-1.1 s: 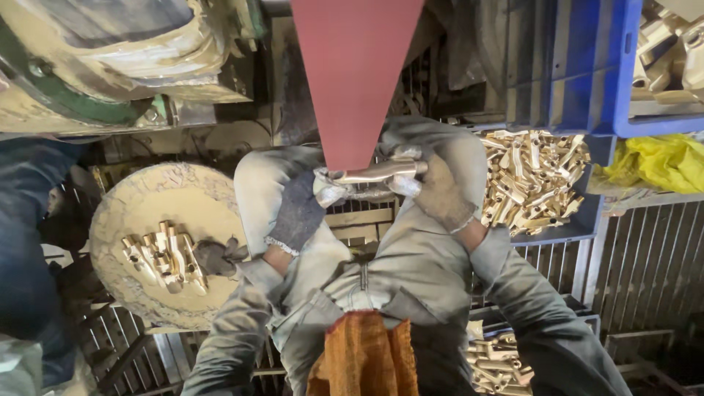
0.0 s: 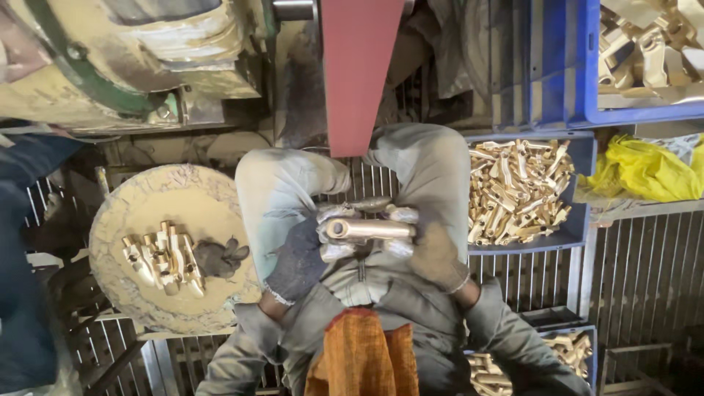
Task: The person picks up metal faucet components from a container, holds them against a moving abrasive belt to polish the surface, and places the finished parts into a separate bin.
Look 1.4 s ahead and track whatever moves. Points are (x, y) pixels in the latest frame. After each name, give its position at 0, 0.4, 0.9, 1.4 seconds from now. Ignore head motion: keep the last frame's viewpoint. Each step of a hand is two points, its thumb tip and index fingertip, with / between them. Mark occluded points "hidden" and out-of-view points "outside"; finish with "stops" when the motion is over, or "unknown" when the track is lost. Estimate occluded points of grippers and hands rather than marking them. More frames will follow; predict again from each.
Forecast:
brass faucet body: (368, 229) (361, 223) (355, 179) (359, 177)
left hand: (354, 248)/(351, 216) (357, 238)/(357, 202) (350, 194)/(339, 177) (348, 186)/(345, 174)
right hand: (385, 241)/(393, 210) (362, 232)/(356, 210) (359, 214)/(369, 202) (370, 201)/(370, 191)

